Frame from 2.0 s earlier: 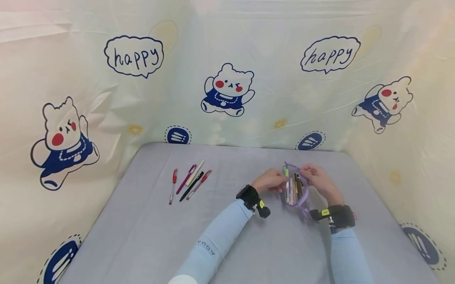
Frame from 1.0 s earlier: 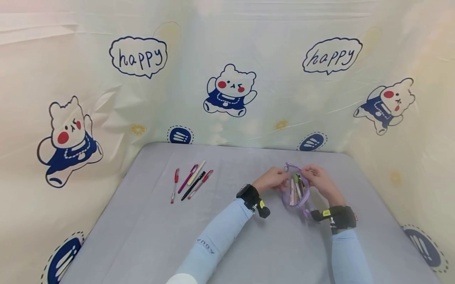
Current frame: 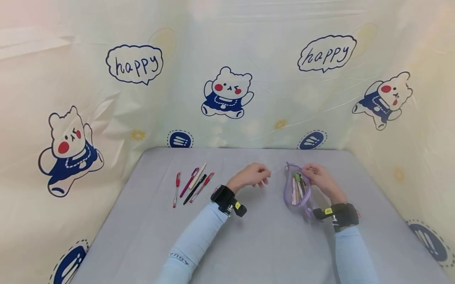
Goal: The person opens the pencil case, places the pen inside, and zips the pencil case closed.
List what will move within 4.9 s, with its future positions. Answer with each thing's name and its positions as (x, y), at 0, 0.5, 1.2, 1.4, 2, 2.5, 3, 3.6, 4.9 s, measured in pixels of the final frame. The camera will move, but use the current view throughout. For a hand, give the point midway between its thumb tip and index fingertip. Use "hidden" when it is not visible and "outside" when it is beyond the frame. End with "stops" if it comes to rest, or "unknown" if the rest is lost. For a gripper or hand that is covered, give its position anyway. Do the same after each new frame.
red-capped pen: (202, 188) (202, 188) (202, 188) (202, 188) (208, 188) (207, 188) (216, 182) (239, 176) (277, 185)
left hand: (264, 176) (243, 174) (206, 177) (202, 181) (199, 189) (200, 189) (208, 182) (233, 176) (271, 186)

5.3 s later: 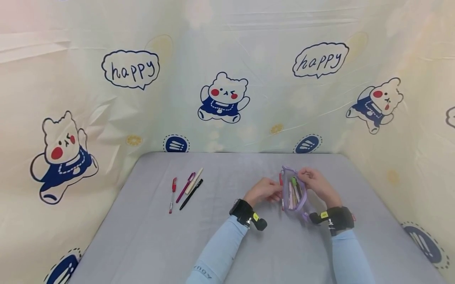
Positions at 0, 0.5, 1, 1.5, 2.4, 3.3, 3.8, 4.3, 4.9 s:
red-capped pen: (282, 191) (290, 191) (295, 191) (298, 191) (298, 191) hidden hidden hidden hidden
left hand: (276, 191) (284, 189) (286, 188) (276, 186) (259, 179) (223, 177) (201, 181) (190, 188) (190, 189)

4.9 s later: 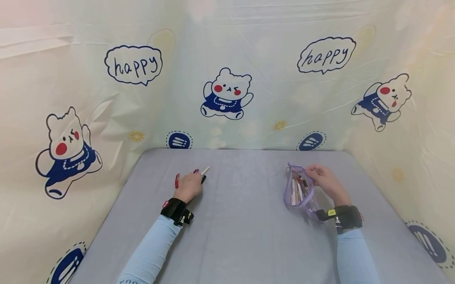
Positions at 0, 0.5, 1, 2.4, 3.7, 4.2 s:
black pen: (199, 186) (204, 189) (220, 186) (258, 184) (286, 188) (293, 187)
left hand: (193, 186) (199, 187) (215, 181) (252, 179) (281, 183) (287, 181)

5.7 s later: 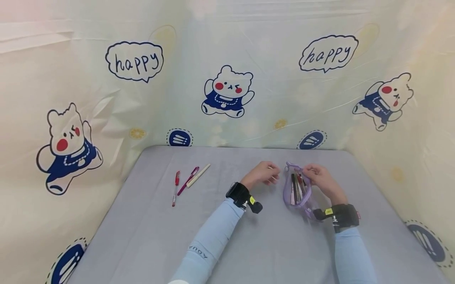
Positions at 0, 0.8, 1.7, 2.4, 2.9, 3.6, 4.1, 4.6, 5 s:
cream white pen: (198, 176) (198, 176) (198, 176) (198, 176) (198, 176) (202, 175) (209, 175) (216, 174) (221, 172)
left hand: (273, 171) (256, 167) (220, 167) (201, 168) (193, 175) (195, 176) (203, 176) (209, 172) (214, 171)

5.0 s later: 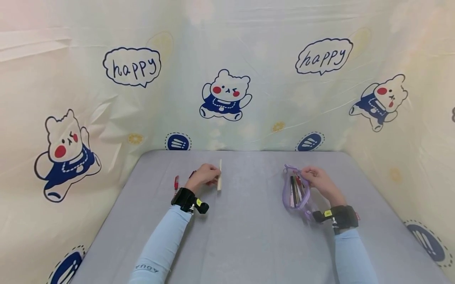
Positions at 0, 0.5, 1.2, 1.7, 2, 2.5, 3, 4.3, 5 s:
cream white pen: (220, 175) (235, 176) (251, 178) (262, 180) (269, 182) (283, 184) (290, 186) (297, 190) (297, 190)
left hand: (213, 174) (228, 175) (244, 177) (256, 179) (264, 181) (278, 184) (285, 186) (284, 184) (272, 178)

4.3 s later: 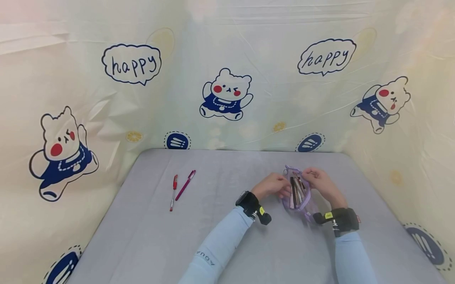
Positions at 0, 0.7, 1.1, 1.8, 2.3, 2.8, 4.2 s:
left hand: (284, 185) (273, 179) (268, 177) (249, 179) (227, 177) (213, 177) (182, 185)

